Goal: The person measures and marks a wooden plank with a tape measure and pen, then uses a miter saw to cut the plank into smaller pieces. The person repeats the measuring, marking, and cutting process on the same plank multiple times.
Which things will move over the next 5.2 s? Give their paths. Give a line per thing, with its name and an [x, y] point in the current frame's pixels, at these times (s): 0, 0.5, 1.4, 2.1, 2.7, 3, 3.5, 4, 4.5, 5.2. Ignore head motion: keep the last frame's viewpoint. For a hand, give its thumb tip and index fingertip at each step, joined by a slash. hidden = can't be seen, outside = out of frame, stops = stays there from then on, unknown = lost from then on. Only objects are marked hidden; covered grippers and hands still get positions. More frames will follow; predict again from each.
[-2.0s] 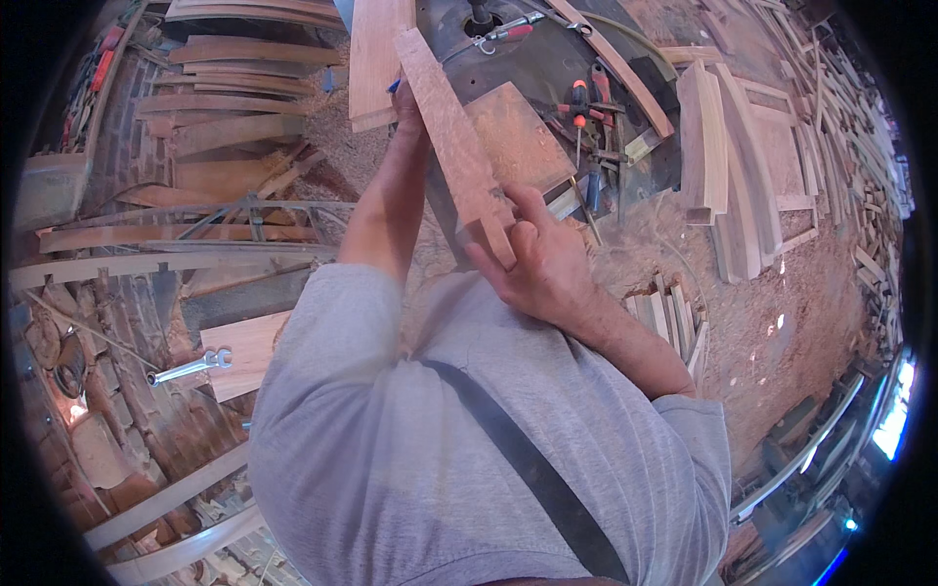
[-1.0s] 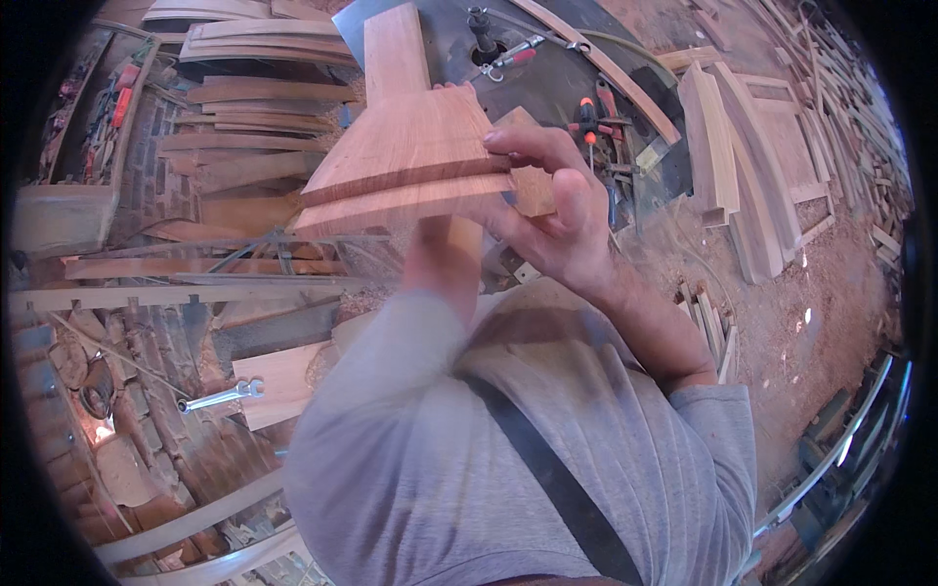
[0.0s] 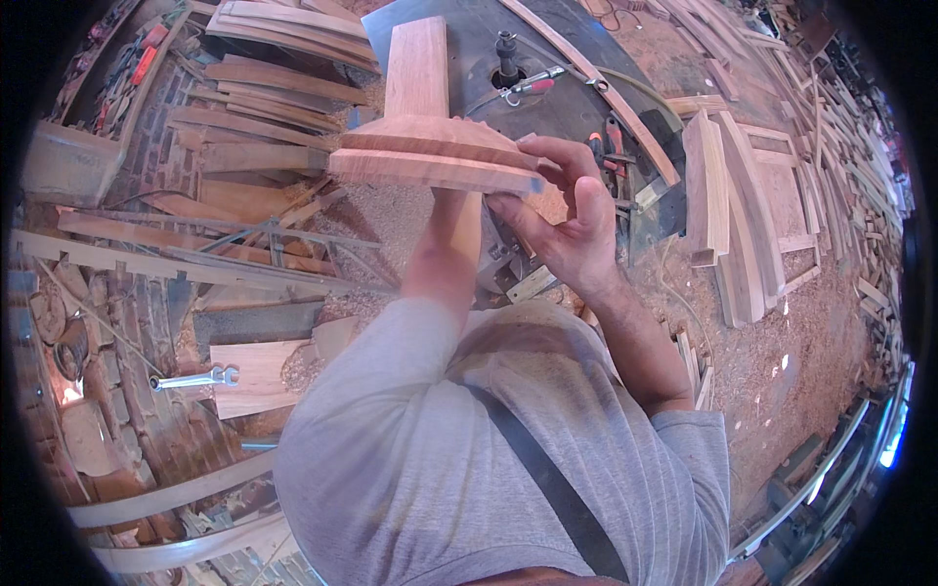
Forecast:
shorter orange-brown wooden plank: [435, 144] [554, 196] [546, 211] [534, 206] [534, 209] [580, 243] stops
longer pinkish wooden plank: [418, 76] [418, 76] [418, 76] [418, 76] [411, 79] [391, 73] [414, 132] [398, 114] [442, 124] [529, 143]
blue pen: hidden [434, 160] [517, 198] [358, 160] [366, 133] [340, 124] [356, 198] [342, 175] [395, 182] [452, 45]
left hand: [437, 137]/[458, 125] [441, 141]/[443, 145] [534, 200]/[536, 193] [374, 143]/[368, 150] [389, 123]/[377, 141] [367, 120]/[373, 134] [383, 184]/[395, 196] [364, 160]/[384, 163] [432, 180]/[432, 173] [426, 61]/[421, 68]
right hand: [502, 203]/[542, 142] [605, 237]/[613, 250] [591, 267]/[594, 279] [596, 274]/[598, 275] [602, 280]/[606, 283] [624, 272]/[633, 281] [478, 123]/[455, 138] [414, 90]/[417, 100] [502, 127]/[505, 128] [571, 313]/[616, 284]

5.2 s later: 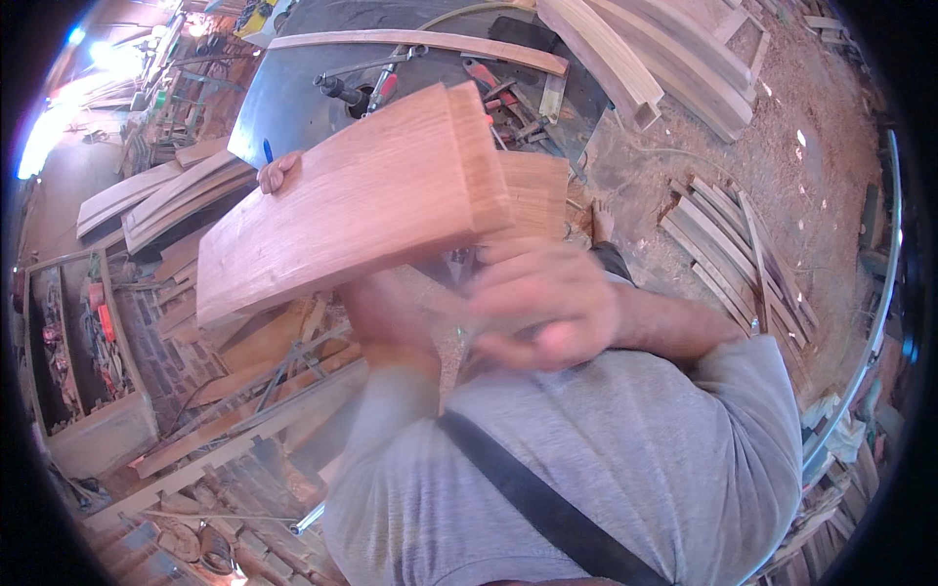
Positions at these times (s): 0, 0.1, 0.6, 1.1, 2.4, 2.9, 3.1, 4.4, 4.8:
shorter orange-brown wooden plank: [531, 198] [531, 198] [531, 198] [531, 198] [444, 158] [543, 394] [669, 451] [786, 449] [785, 452]
longer pinkish wooden plank: [359, 198] [347, 207] [359, 244] [336, 282] [628, 515] [791, 447] [820, 410] [822, 409] [824, 416]
blue pen: [268, 152] [260, 161] [255, 189] [281, 209] [556, 498] [741, 479] [789, 448] [833, 366] [839, 377]
left hand: [264, 181]/[263, 194] [260, 188]/[259, 202] [254, 215]/[253, 223] [273, 243]/[269, 234] [615, 518]/[597, 524] [775, 466]/[761, 482] [814, 431]/[803, 447] [828, 385]/[823, 376] [833, 399]/[827, 387]
right hand: [484, 332]/[473, 307] [541, 267]/[545, 218] [491, 227]/[495, 207] [501, 242]/[497, 222] [459, 149]/[452, 124] [556, 376]/[531, 363] [682, 444]/[664, 447] [793, 460]/[777, 464] [794, 461]/[777, 467]

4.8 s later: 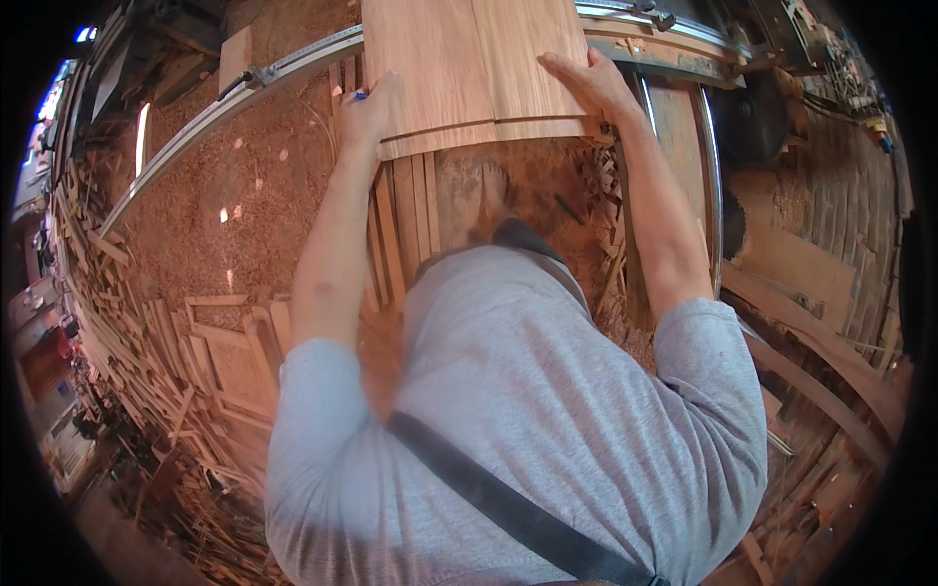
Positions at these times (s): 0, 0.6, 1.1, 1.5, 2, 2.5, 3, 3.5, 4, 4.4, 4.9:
shorter orange-brown wooden plank: [531, 44] [529, 49] [533, 52] [536, 47] [537, 44] [534, 38] [531, 33] [531, 32] [525, 33] [545, 23] [555, 34]
longer pinkish wooden plank: [427, 51] [421, 45] [425, 46] [427, 41] [425, 39] [424, 34] [411, 39] [392, 21] [411, 37] [432, 29] [448, 37]
blue pen: [359, 97] [358, 97] [358, 91] [361, 91] [360, 91] [358, 93] [338, 109] [400, 75] [328, 99] [372, 121] [387, 107]
left hand: [392, 72]/[391, 88] [392, 79]/[373, 91] [394, 73]/[387, 87] [394, 72]/[388, 86] [394, 71]/[384, 87] [391, 73]/[391, 85] [367, 85]/[376, 88] [413, 89]/[379, 73] [374, 82]/[355, 80] [405, 100]/[411, 100] [430, 90]/[423, 94]
right hand: [545, 63]/[565, 55] [540, 57]/[561, 52] [529, 129]/[530, 121] [503, 129]/[504, 124] [491, 128]/[495, 127] [492, 130]/[493, 126] [506, 123]/[503, 124] [496, 125]/[490, 126] [486, 110]/[476, 109] [529, 118]/[522, 116] [527, 126]/[520, 122]

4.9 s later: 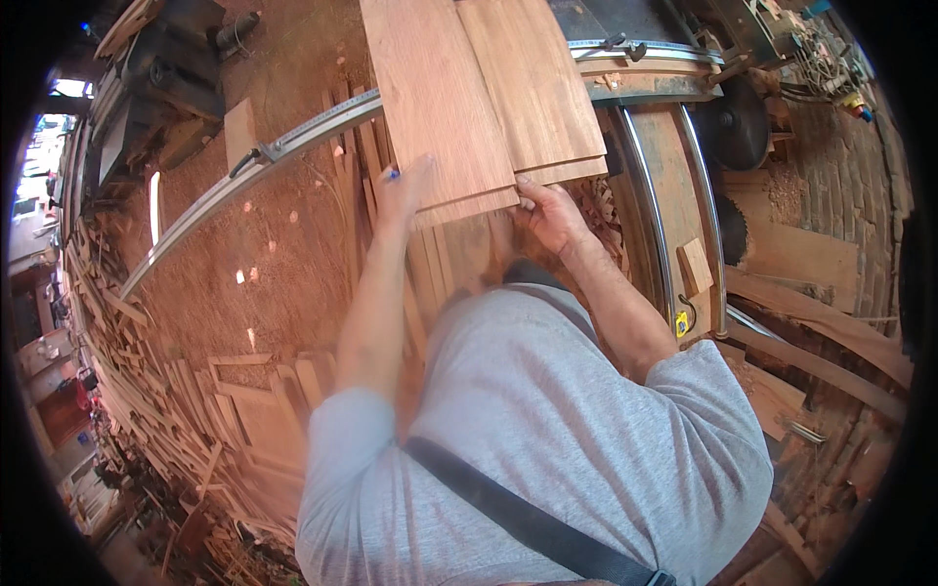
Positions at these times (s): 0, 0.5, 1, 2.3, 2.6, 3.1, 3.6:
longer pinkish wooden plank: [438, 100] [445, 92] [444, 90] [443, 78] stops
blue pen: [391, 174] [398, 157] [394, 153] [443, 112] [379, 144] [415, 218] [411, 208]
left hand: [428, 155]/[423, 157] [433, 140]/[428, 139] [429, 134]/[426, 135] [457, 104]/[456, 103] [399, 132]/[398, 132] [430, 187]/[448, 181] [426, 166]/[431, 158]
right hand: [522, 177]/[516, 174] [525, 180]/[523, 174] [525, 176]/[522, 173] [522, 183]/[521, 180] [522, 185]/[520, 183] [526, 178]/[527, 176] [559, 148]/[537, 157]

